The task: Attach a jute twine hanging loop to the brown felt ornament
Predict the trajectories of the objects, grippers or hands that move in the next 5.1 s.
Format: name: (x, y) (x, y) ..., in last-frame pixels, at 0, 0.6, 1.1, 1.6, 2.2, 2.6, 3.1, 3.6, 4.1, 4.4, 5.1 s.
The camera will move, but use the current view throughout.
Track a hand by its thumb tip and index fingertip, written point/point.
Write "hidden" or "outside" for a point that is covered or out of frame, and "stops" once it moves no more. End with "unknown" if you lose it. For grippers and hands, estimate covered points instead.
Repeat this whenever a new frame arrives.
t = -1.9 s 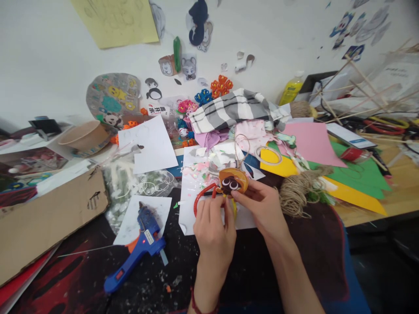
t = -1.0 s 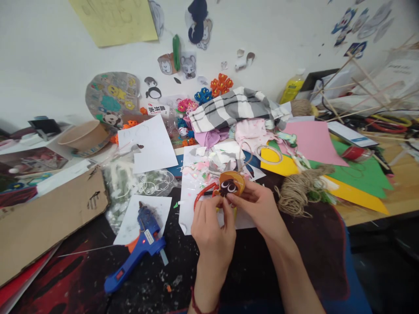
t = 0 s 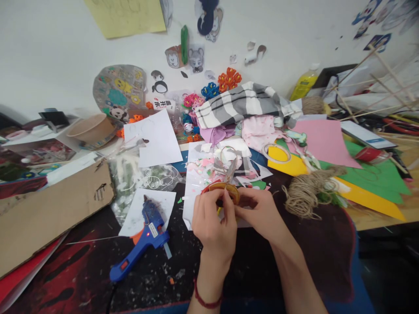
brown felt ornament with cartoon eyes: (224, 192) (223, 192) (224, 191) (228, 187) (235, 182) (240, 181) stops
left hand: (223, 194)/(225, 195) (221, 194)/(224, 194) (221, 195)/(225, 195) (224, 196)/(228, 197) (227, 198)/(230, 200) (230, 198)/(234, 200) stops
right hand: (224, 204)/(228, 207) (224, 204)/(222, 202) (224, 202)/(225, 202) (227, 198)/(226, 195) (232, 194)/(232, 187) (236, 191)/(235, 182) (236, 191)/(237, 179) (236, 191)/(235, 181) (234, 191)/(233, 182) (235, 190)/(233, 181) (236, 193)/(234, 180)

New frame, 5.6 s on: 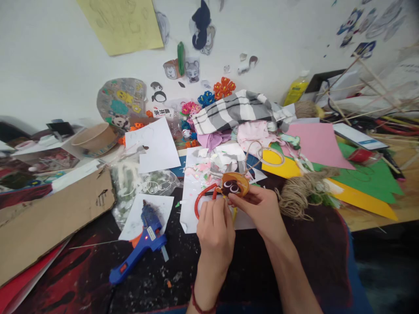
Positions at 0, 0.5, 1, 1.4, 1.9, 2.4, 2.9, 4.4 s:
brown felt ornament with cartoon eyes: (234, 185) (231, 188) (229, 185) (230, 183) (235, 186) (234, 187) (233, 190) (226, 180)
left hand: (225, 204)/(231, 203) (225, 202)/(229, 202) (222, 200)/(224, 201) (221, 200)/(223, 200) (221, 200)/(222, 198) (225, 200)/(229, 201) (225, 203)/(231, 206) (225, 200)/(227, 201)
right hand: (228, 196)/(227, 186) (227, 197)/(225, 188) (229, 191)/(227, 195) (227, 192)/(228, 199) (225, 195)/(227, 199) (228, 195)/(227, 195) (228, 198)/(222, 195) (229, 187)/(239, 202)

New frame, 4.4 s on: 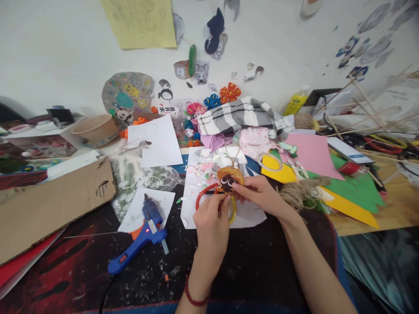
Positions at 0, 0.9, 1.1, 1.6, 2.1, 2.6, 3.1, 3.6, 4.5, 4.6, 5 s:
brown felt ornament with cartoon eyes: (229, 180) (232, 182) (234, 183) (230, 155) (236, 155) (233, 156) (224, 165) (225, 169) stops
left hand: (227, 198)/(228, 199) (225, 200)/(231, 199) (227, 199)/(229, 198) (214, 161)/(220, 161) (221, 162)/(225, 162) (222, 166)/(227, 168) (213, 170)/(218, 176) (213, 167)/(217, 170) stops
right hand: (232, 186)/(240, 201) (232, 191)/(241, 203) (231, 192)/(240, 201) (222, 161)/(216, 160) (227, 156)/(215, 153) (230, 154)/(215, 155) (254, 138)/(232, 137) (222, 168)/(219, 171) stops

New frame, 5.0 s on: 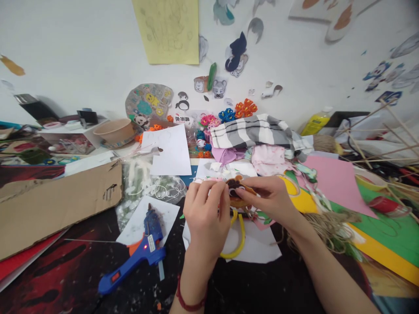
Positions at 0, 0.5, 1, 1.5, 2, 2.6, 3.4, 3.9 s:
left hand: (225, 189)/(229, 190) (225, 189)/(229, 197) (227, 190)/(233, 197) (228, 192)/(236, 199) (231, 192)/(239, 200) (232, 195)/(240, 202) (231, 193)/(237, 208) (230, 193)/(237, 206)

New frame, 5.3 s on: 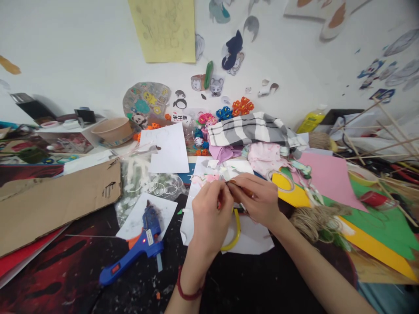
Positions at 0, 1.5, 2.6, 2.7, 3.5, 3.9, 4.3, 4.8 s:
brown felt ornament with cartoon eyes: (236, 186) (236, 189) (239, 191) (239, 191) (237, 163) (243, 161) (233, 171) (226, 176)
left hand: (225, 189)/(230, 199) (224, 190)/(231, 198) (212, 188)/(216, 191) (211, 187)/(216, 190) (225, 190)/(230, 194) (208, 187)/(207, 201) (208, 183)/(219, 182) (218, 193)/(220, 188)
right hand: (231, 185)/(227, 187) (231, 190)/(229, 193) (233, 183)/(236, 191) (233, 183)/(235, 191) (240, 167)/(237, 165) (247, 164)/(249, 167) (236, 174)/(235, 179) (226, 182)/(231, 187)

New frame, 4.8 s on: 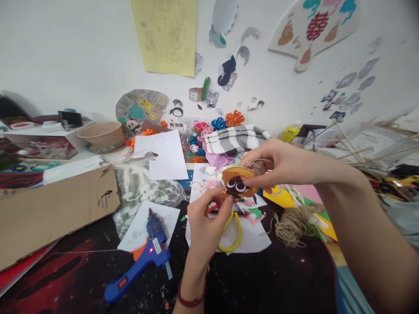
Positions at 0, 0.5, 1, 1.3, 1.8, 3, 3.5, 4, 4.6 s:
brown felt ornament with cartoon eyes: (238, 182) (240, 185) (241, 185) (241, 186) (241, 186) (246, 179) (253, 173) (248, 179) (249, 165)
left hand: (229, 197)/(230, 192) (233, 199)/(232, 193) (234, 200)/(234, 195) (235, 201)/(233, 195) (235, 202)/(232, 195) (221, 188)/(225, 191) (214, 193)/(223, 214) (238, 272)/(240, 286) (223, 222)/(229, 213)
right hand: (242, 187)/(245, 191) (244, 189)/(252, 191) (245, 188)/(254, 192) (244, 189)/(254, 192) (246, 190)/(260, 191) (251, 177)/(255, 183) (261, 172)/(259, 177) (255, 176)/(251, 177) (255, 161)/(252, 166)

